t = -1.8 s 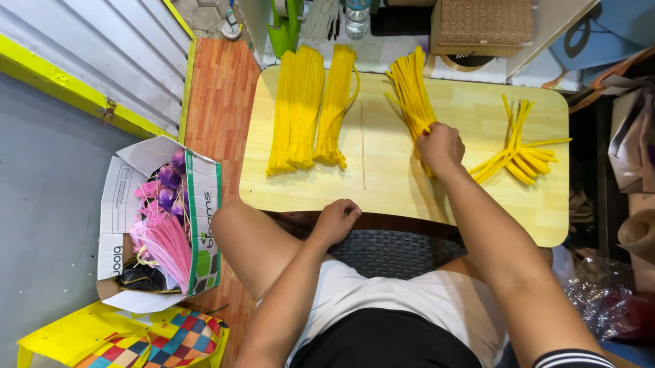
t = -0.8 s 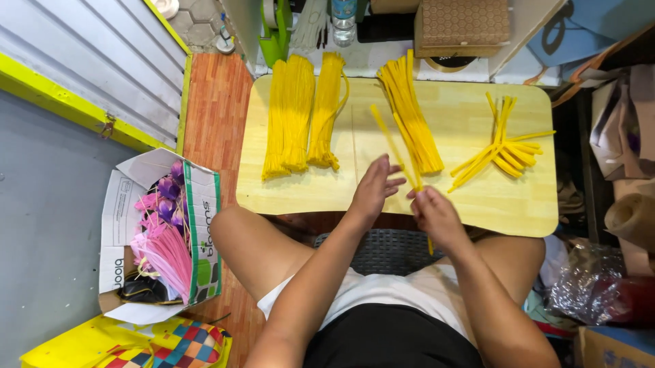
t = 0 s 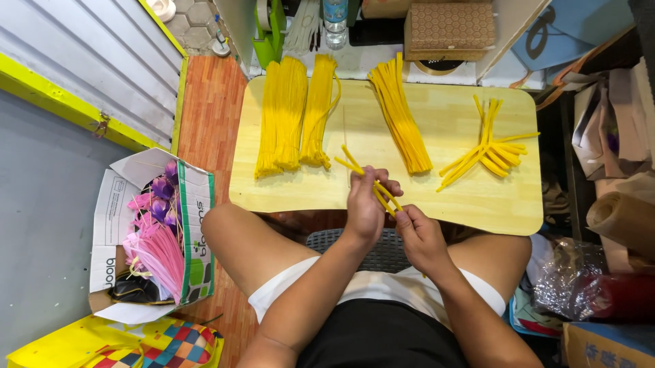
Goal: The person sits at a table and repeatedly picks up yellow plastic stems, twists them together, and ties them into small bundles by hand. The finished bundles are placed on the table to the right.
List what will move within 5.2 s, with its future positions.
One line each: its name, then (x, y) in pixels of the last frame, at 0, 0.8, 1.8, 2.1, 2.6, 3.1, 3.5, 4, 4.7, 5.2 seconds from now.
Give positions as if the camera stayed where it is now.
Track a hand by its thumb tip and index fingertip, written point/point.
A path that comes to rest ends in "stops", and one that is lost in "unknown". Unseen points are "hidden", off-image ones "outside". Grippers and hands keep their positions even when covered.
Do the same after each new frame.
small bunch of yellow stems: (389, 204) (380, 216) (377, 220) (376, 220) (374, 221) (374, 219) (368, 217) (365, 224) (380, 215) (361, 207)
left hand: (365, 167)/(374, 171) (337, 163)/(361, 176) (338, 158)/(350, 168) (339, 157)/(361, 155) (323, 152)/(344, 177) (322, 145)/(340, 169) (319, 143)/(328, 161) (348, 157)/(359, 172) (370, 176)/(382, 188) (337, 158)/(335, 170)
right hand: (401, 210)/(393, 222) (389, 219)/(385, 236) (383, 227)/(377, 237) (383, 225)/(377, 234) (380, 228)/(375, 237) (380, 225)/(372, 228) (380, 239)/(377, 213) (383, 254)/(379, 254) (379, 209)/(371, 220) (386, 218)/(373, 214)

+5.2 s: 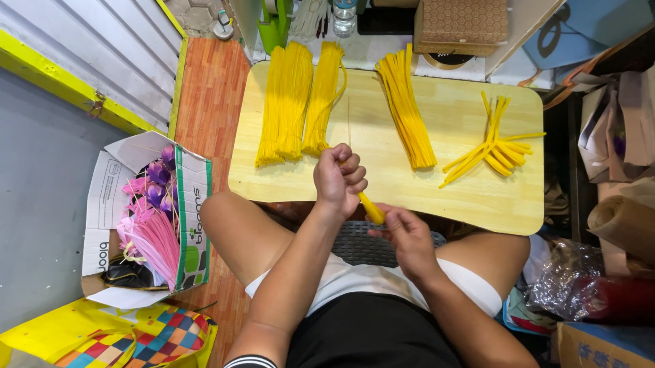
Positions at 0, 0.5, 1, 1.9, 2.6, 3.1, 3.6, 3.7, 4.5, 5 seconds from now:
small bunch of yellow stems: (363, 199) (364, 200) (358, 194) (371, 194) (372, 189) (368, 191) (364, 194) (363, 197) (364, 186) (350, 183)
left hand: (341, 148)/(339, 160) (355, 149)/(350, 159) (347, 152)/(343, 160) (371, 166)/(371, 176) (389, 188)/(390, 190) (372, 165)/(387, 166) (368, 169)/(384, 167) (367, 174)/(382, 171) (361, 189)/(365, 193) (347, 186)/(357, 190)
right hand: (388, 211)/(375, 207) (370, 222)/(363, 210) (377, 217)/(370, 190) (371, 205)/(364, 203) (378, 200)/(374, 210) (367, 202)/(362, 194) (362, 206)/(361, 202) (363, 209)/(364, 206) (428, 157)/(427, 154) (425, 152)/(425, 157)

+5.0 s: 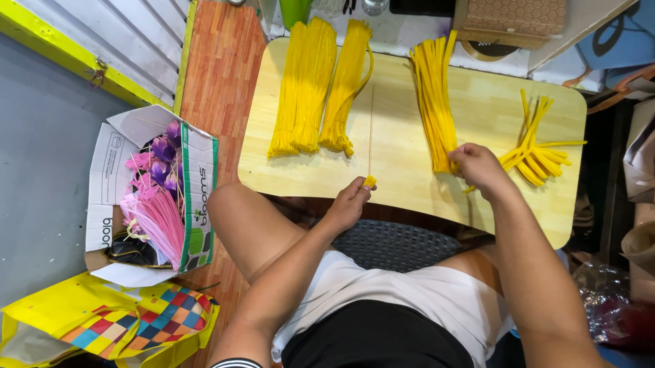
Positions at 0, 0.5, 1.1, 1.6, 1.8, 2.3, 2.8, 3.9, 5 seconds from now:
small bunch of yellow stems: (369, 183) (381, 193) (427, 220) (433, 230) (439, 231) (441, 230) (430, 223) (420, 221) hidden
single yellow stem: (451, 153) (512, 204) (444, 241) (449, 243) (475, 270) (474, 261) (464, 250) (452, 275) (448, 246)
left hand: (366, 186)/(375, 191) (381, 185)/(389, 195) (424, 221)/(441, 227) (437, 234)/(446, 237) (436, 231)/(457, 231) (440, 231)/(456, 234) (430, 224)/(445, 218) (428, 219)/(431, 226) (443, 233)/(441, 249)
right hand: (454, 155)/(452, 161) (500, 199)/(502, 191) (446, 242)/(446, 242) (454, 243)/(452, 248) (454, 243)/(452, 246) (453, 236)/(451, 238) (453, 246)/(464, 232) (472, 195)/(464, 191) (513, 185)/(493, 187)

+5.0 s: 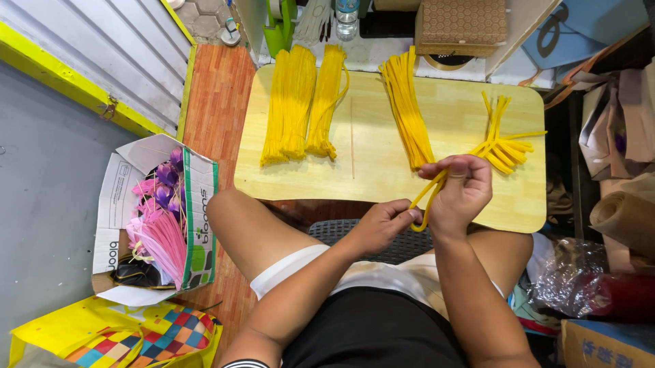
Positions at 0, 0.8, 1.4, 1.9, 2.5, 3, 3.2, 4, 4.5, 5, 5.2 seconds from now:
small bunch of yellow stems: hidden hidden hidden (385, 193) hidden hidden hidden hidden hidden (396, 243) (403, 235)
single yellow stem: (421, 220) (432, 198) (402, 189) (389, 193) (425, 228) (404, 227) (404, 219) (402, 206) (397, 204) (392, 221) (398, 207)
left hand: (416, 210)/(417, 225) (410, 209)/(416, 222) (380, 205)/(381, 213) (380, 198)/(375, 197) (391, 229)/(384, 223) (397, 229)/(391, 232) (392, 228)/(391, 220) (394, 215)/(391, 212) (396, 207)/(398, 219) (396, 224)/(396, 224) (393, 216)/(393, 215)
right hand: (465, 156)/(452, 162) (498, 145)/(490, 151) (413, 179)/(413, 165) (391, 200)/(400, 199) (396, 217)/(395, 226) (428, 210)/(424, 203) (407, 220)/(402, 220) (407, 203)/(403, 209) (402, 208)/(399, 206) (401, 219)/(396, 217) (399, 206)/(399, 191)

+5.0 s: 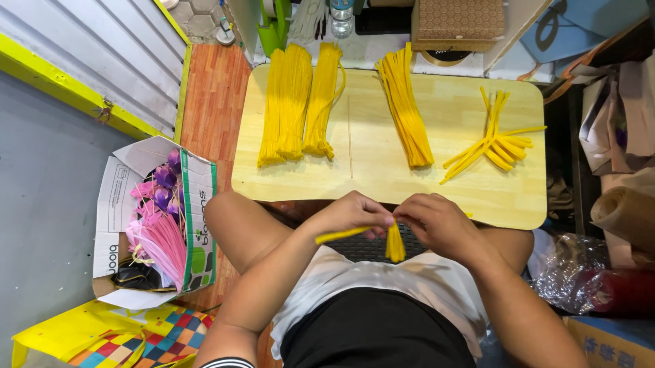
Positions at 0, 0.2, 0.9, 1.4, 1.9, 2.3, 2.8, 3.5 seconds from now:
small bunch of yellow stems: (394, 242) (402, 234) (540, 125) (509, 145) stops
single yellow stem: (390, 220) (396, 206) (535, 120) (490, 134) stops
single yellow stem: hidden hidden hidden hidden hidden hidden (415, 117) (421, 94)
left hand: (394, 223)/(395, 223) (391, 215)/(391, 213) (361, 194)/(365, 194) (354, 197)/(357, 197) (351, 197)/(354, 197) (352, 198)/(354, 199) (353, 199)/(357, 200) (374, 189)/(379, 190)
right hand: (399, 218)/(394, 216) (397, 205)/(397, 190) (542, 124)/(545, 116) (421, 151)/(430, 146) (413, 146)/(416, 150) (414, 141)/(416, 145) (423, 133)/(417, 140) (425, 155)/(420, 168)

